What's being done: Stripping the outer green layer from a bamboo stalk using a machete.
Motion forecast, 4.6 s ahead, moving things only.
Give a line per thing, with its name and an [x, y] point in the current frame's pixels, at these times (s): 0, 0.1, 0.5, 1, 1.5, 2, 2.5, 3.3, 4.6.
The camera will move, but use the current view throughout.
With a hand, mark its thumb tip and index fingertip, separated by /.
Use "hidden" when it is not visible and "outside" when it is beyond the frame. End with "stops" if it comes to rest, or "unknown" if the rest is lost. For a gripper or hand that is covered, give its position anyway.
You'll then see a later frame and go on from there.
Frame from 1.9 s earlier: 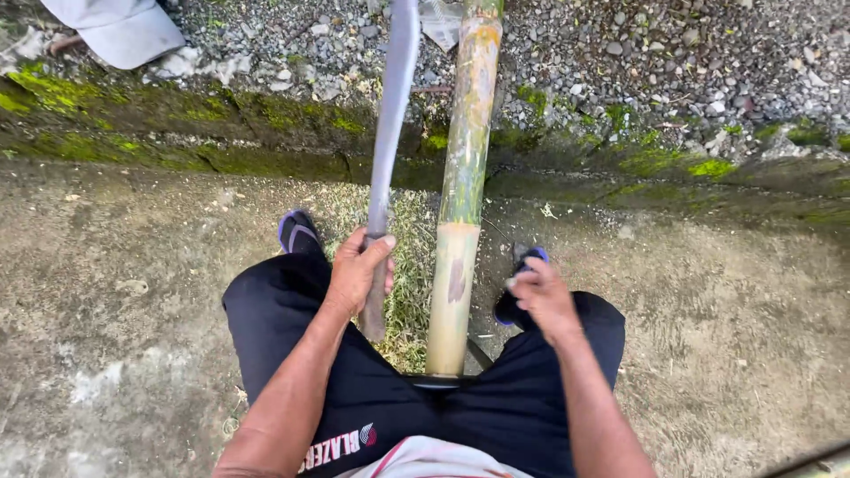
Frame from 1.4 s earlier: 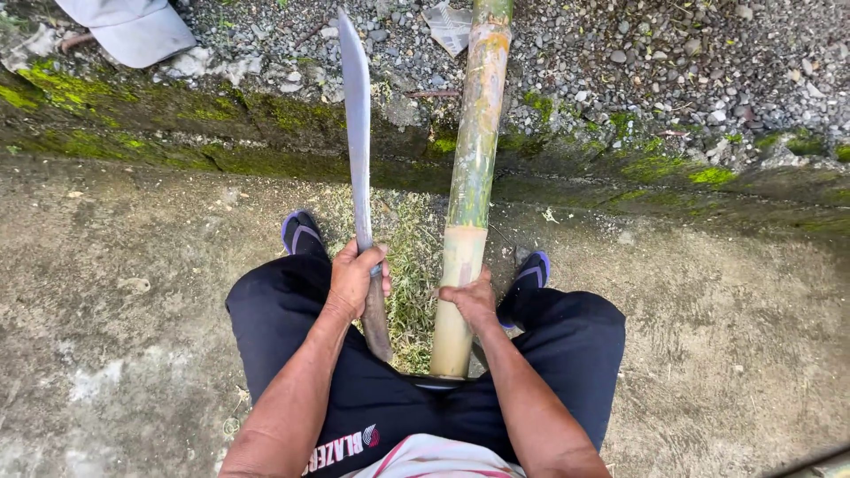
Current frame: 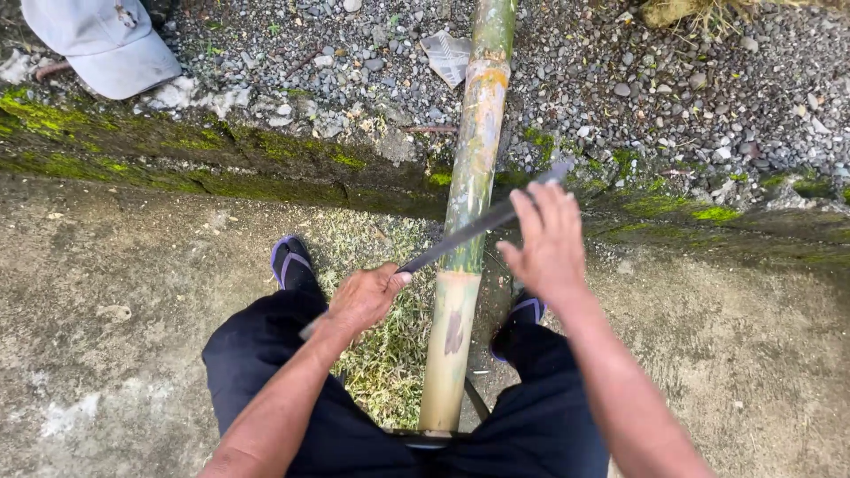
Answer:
machete with wooden handle: [436, 252] [435, 242] [439, 136] [455, 67] [459, 49] [462, 54] [464, 55] [466, 58] [448, 108]
left hand: [408, 275]/[393, 287] [410, 259]/[394, 264] [412, 136]/[397, 147] [437, 63]/[416, 69] [450, 43]/[426, 46] [454, 47]/[427, 51] [452, 48]/[428, 53] [453, 51]/[429, 59] [438, 102]/[413, 116]
right hand: [498, 245]/[520, 189] [518, 230]/[531, 172] [525, 141]/[532, 141] [534, 81]/[552, 73] [536, 65]/[555, 53] [539, 66]/[560, 54] [534, 65]/[555, 55] [535, 64]/[560, 57] [514, 108]/[531, 108]

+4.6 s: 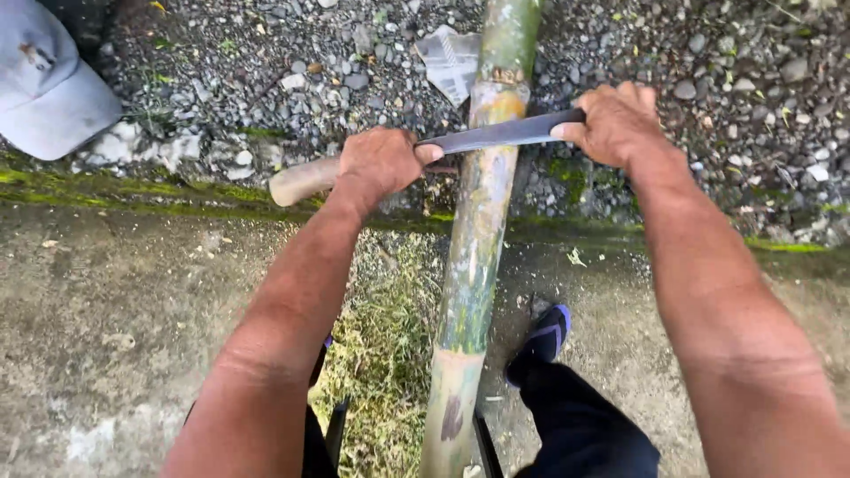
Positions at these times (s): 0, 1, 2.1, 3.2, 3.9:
machete with wooden handle: [460, 141] [424, 348] [420, 389] [462, 100] [438, 214]
left hand: [444, 145]/[412, 154] [411, 369]/[385, 358] [399, 398]/[397, 386] [457, 100]/[424, 109] [430, 221]/[399, 228]
right hand: [552, 137]/[576, 130] [514, 354]/[543, 329] [513, 405]/[545, 380] [554, 109]/[588, 87] [522, 220]/[553, 206]

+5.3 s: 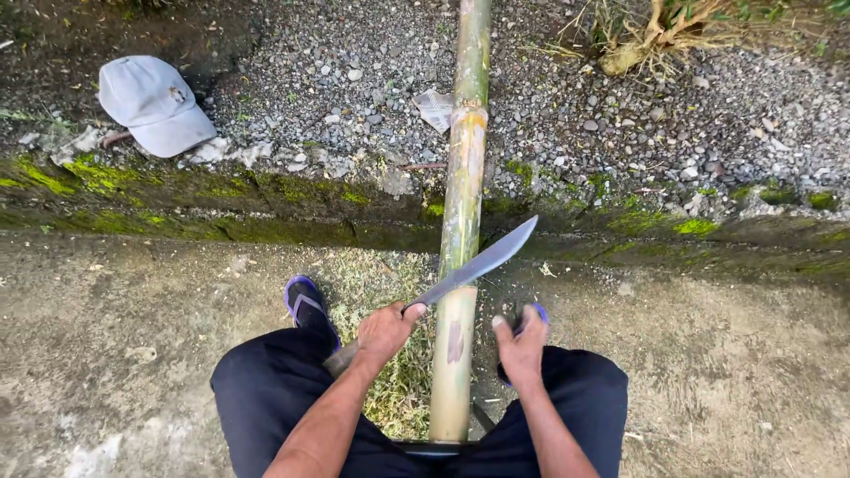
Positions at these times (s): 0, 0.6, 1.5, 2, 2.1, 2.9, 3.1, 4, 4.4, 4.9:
machete with wooden handle: [436, 292] [434, 300] [431, 306] [433, 309] [433, 308] [438, 271] [439, 218] [449, 119] [442, 141] [428, 212]
green bamboo stalk: [462, 219] [465, 222] [465, 225] [465, 234] [464, 232] [457, 250] stops
left hand: [423, 307]/[403, 318] [423, 314]/[410, 333] [423, 316]/[409, 334] [423, 321]/[410, 338] [423, 322]/[409, 340] [433, 276]/[415, 295] [437, 216]/[412, 233] [446, 121]/[426, 125] [440, 140]/[421, 144] [428, 212]/[406, 222]
right hand: [495, 320]/[513, 320] [464, 349]/[468, 346] [484, 340]/[484, 339] [446, 365]/[469, 336] [446, 365]/[466, 336] [491, 258]/[500, 217] [499, 215]/[507, 185] unknown

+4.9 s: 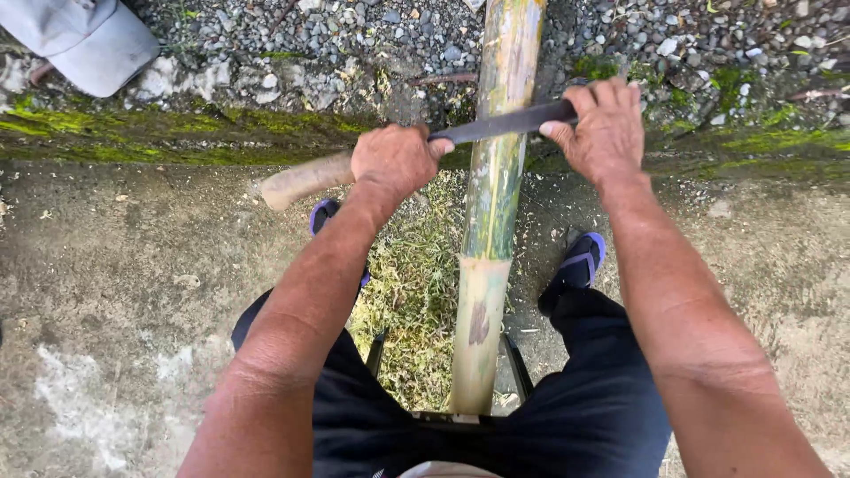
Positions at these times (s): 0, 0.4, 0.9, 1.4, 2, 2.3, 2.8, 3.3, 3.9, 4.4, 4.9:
machete with wooden handle: [454, 135] [434, 254] [437, 193] outside [436, 186] [454, 39] [441, 166] [463, 36] [451, 174] [445, 212] [441, 229]
left hand: [452, 146]/[421, 155] [431, 267]/[405, 261] [434, 199]/[401, 207] outside [430, 180]/[396, 198] [448, 36]/[411, 58] [429, 170]/[396, 188] [468, 37]/[430, 45] [452, 178]/[417, 193] [447, 222]/[415, 228] [442, 237]/[412, 238]
right hand: [538, 132]/[564, 100] [519, 251]/[543, 215] [527, 194]/[548, 159] outside [524, 175]/[550, 138] [550, 37]/outside [522, 163]/[549, 125] [558, 39]/outside [543, 171]/[561, 140] [532, 208]/[556, 175] [530, 226]/[554, 196]

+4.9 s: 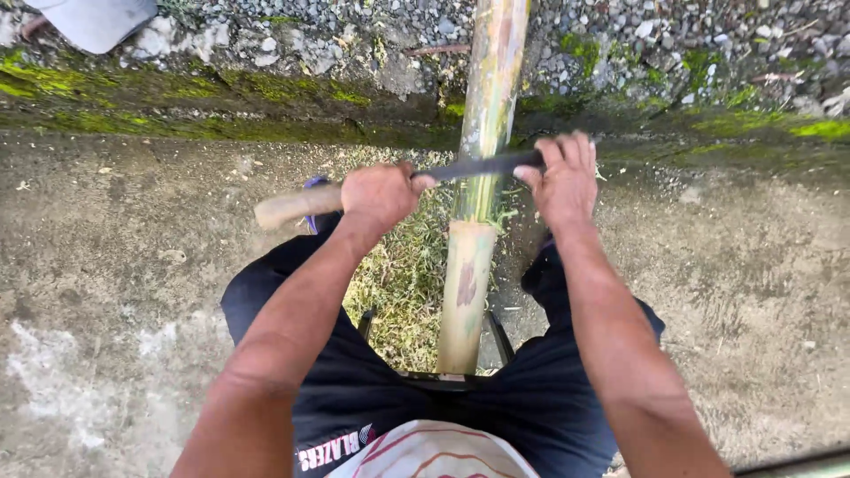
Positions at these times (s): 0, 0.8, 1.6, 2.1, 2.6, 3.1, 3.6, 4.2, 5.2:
machete with wooden handle: [430, 175] [422, 223] [430, 167] [428, 167] outside [434, 95] [420, 225] [435, 153] [422, 217]
left hand: [431, 178]/[402, 183] [420, 225]/[391, 237] [430, 169]/[401, 175] [422, 169]/[394, 175] outside [427, 102]/[404, 108] [415, 226]/[392, 227] [427, 161]/[405, 162] [412, 223]/[393, 225]
right hand: [515, 174]/[538, 144] [506, 219]/[531, 194] [519, 158]/[540, 132] [516, 161]/[536, 128] outside [523, 82]/[546, 40] [504, 223]/[524, 190] [519, 144]/[539, 106] [509, 224]/[533, 198]

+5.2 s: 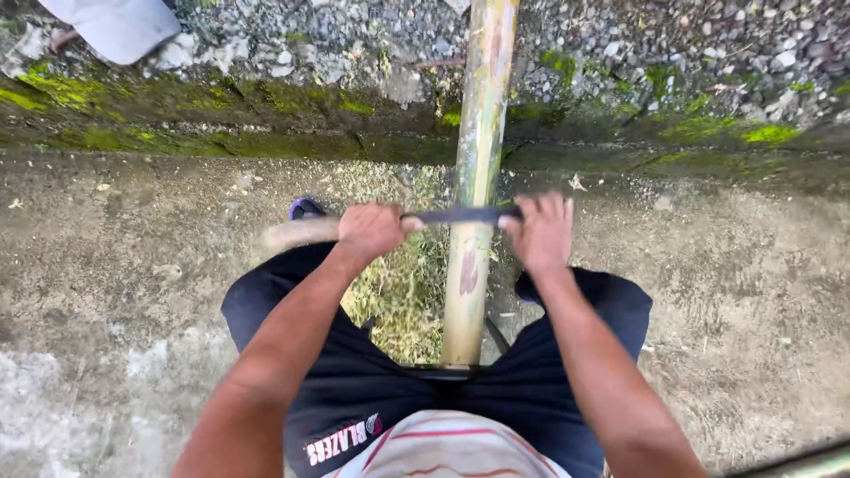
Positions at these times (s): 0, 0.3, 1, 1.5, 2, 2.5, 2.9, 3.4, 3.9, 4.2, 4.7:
machete with wooden handle: [422, 218] [429, 207] [391, 190] [339, 198] [339, 236] [344, 235] [334, 239] [362, 197] [443, 146] [426, 99] [442, 25]
left hand: [415, 219]/[396, 225] [428, 212]/[407, 209] [395, 213]/[399, 222] [356, 209]/[358, 213] [342, 229]/[348, 234] [347, 226]/[350, 231] [340, 229]/[342, 231] [379, 220]/[379, 214] [388, 183]/[379, 176] [370, 116]/[364, 102] [384, 27]/[379, 26]
right hand: [500, 224]/[520, 200] [518, 209]/[519, 176] [598, 313]/[587, 283] [603, 296]/[573, 267] [582, 263]/[565, 242] [563, 266]/[548, 247] [551, 272]/[538, 253] [544, 268]/[532, 251] [536, 146]/[562, 111] [520, 97]/[540, 63] [532, 24]/[552, 2]

